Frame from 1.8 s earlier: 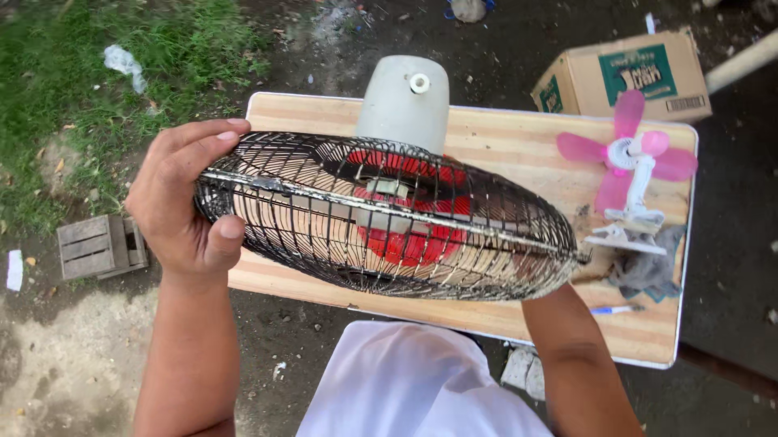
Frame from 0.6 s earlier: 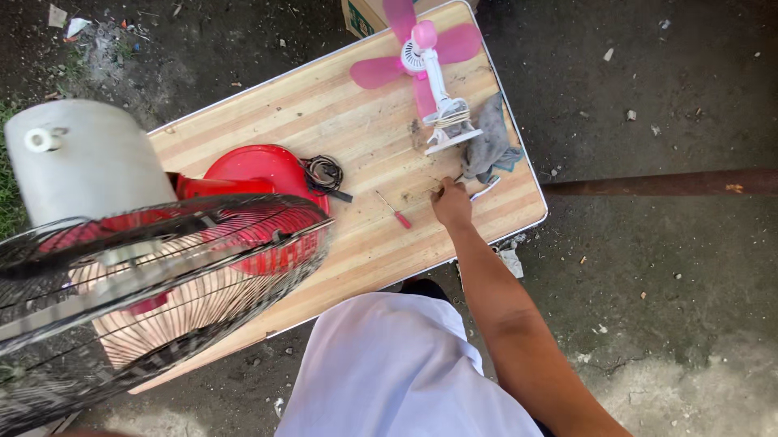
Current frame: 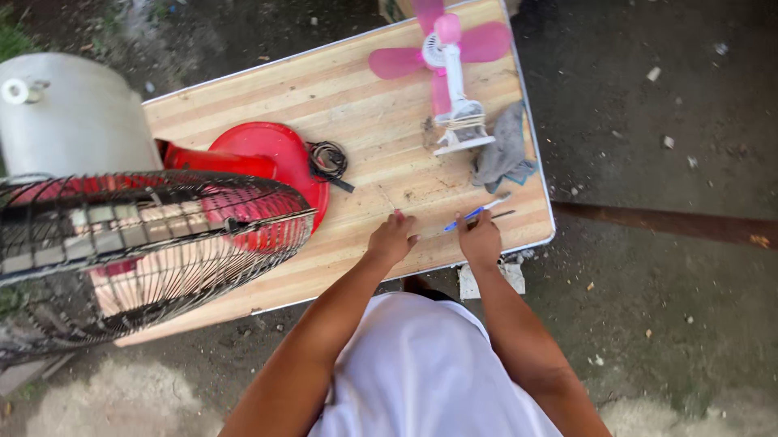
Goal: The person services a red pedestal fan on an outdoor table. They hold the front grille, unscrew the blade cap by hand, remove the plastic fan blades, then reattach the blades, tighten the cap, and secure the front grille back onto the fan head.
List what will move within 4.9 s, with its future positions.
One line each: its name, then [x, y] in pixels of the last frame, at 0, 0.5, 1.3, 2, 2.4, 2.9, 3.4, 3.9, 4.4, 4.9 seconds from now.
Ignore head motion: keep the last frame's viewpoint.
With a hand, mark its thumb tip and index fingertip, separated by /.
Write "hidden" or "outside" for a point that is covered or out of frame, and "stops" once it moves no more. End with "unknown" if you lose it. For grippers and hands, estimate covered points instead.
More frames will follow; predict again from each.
red fan with black wire grille: [146, 218] [146, 218] [181, 195] [165, 174] [74, 176] outside outside outside outside outside
small pink and white clip fan: [450, 70] [450, 70] [450, 70] [450, 70] [450, 70] [450, 70] [450, 70] [450, 70] [450, 70] [425, 39]
blue and white toothbrush: [477, 212] [450, 203] hidden hidden [415, 199] stops
red-handled screwdriver: [395, 210] [430, 226] hidden hidden [410, 209] stops
brown-handled metal tool: [492, 217] [448, 200] hidden hidden [421, 187] stops
left hand: [425, 234]/[419, 214] [439, 232]/[440, 213] [259, 195]/[250, 180] [249, 179]/[241, 157] [169, 171]/[147, 152] [121, 159]/[95, 136] [138, 166]/[109, 138] [178, 227]/[142, 199] [252, 297]/[233, 281] [252, 307]/[223, 289]
right hand: [454, 209]/[475, 213] [433, 225]/[446, 207] [394, 203]/[420, 168] [374, 253]/[433, 235] [375, 253]/[437, 234] [378, 258]/[438, 239] [381, 259]/[438, 244] [424, 163]/[450, 143] [452, 110]/[504, 86] [415, 104]/[439, 69]

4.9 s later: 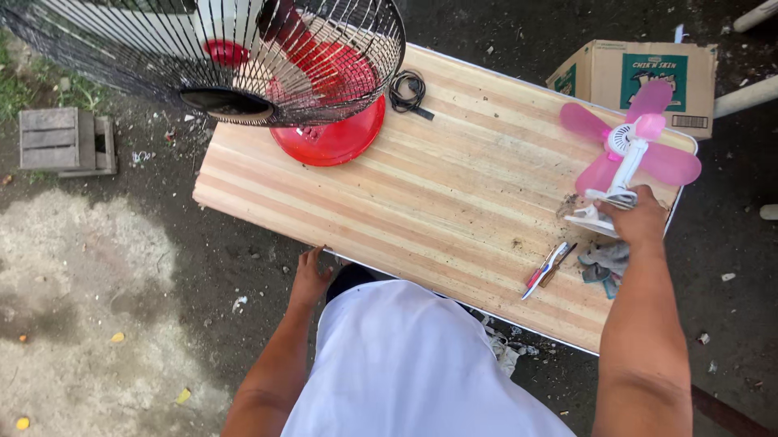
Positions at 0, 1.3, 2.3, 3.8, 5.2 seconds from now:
small pink and white clip fan: [630, 155] [462, 137] stops
blue and white toothbrush: [545, 269] [563, 273] [402, 220] [399, 204] [399, 204]
brown-handled metal tool: [558, 265] [575, 272] [401, 212] [407, 188] [407, 188]
left hand: [335, 262]/[322, 233] [346, 247]/[348, 232] [325, 249]/[327, 227] [293, 225]/[291, 202] [275, 236]/[271, 216]
right hand: [587, 198]/[624, 184] [540, 261]/[574, 270] [395, 224]/[404, 214] [398, 246]/[412, 229] [395, 271]/[414, 253]

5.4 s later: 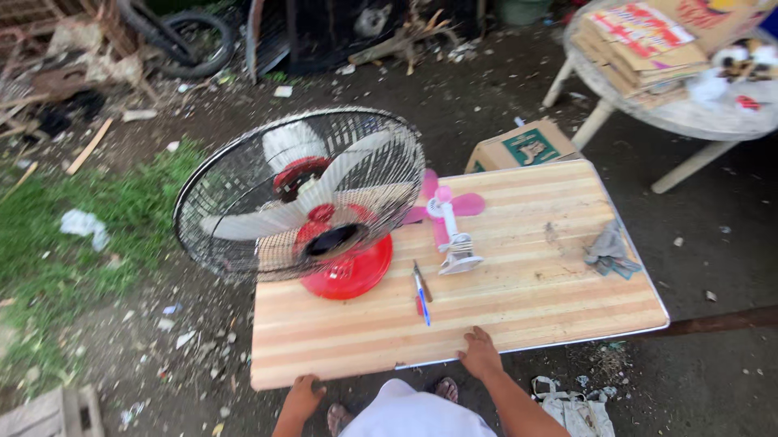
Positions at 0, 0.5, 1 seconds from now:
left hand: [335, 379]/[324, 363] [328, 347]/[307, 329] [327, 323]/[298, 297]
right hand: [453, 351]/[463, 327] [449, 333]/[465, 303] [443, 303]/[467, 266]

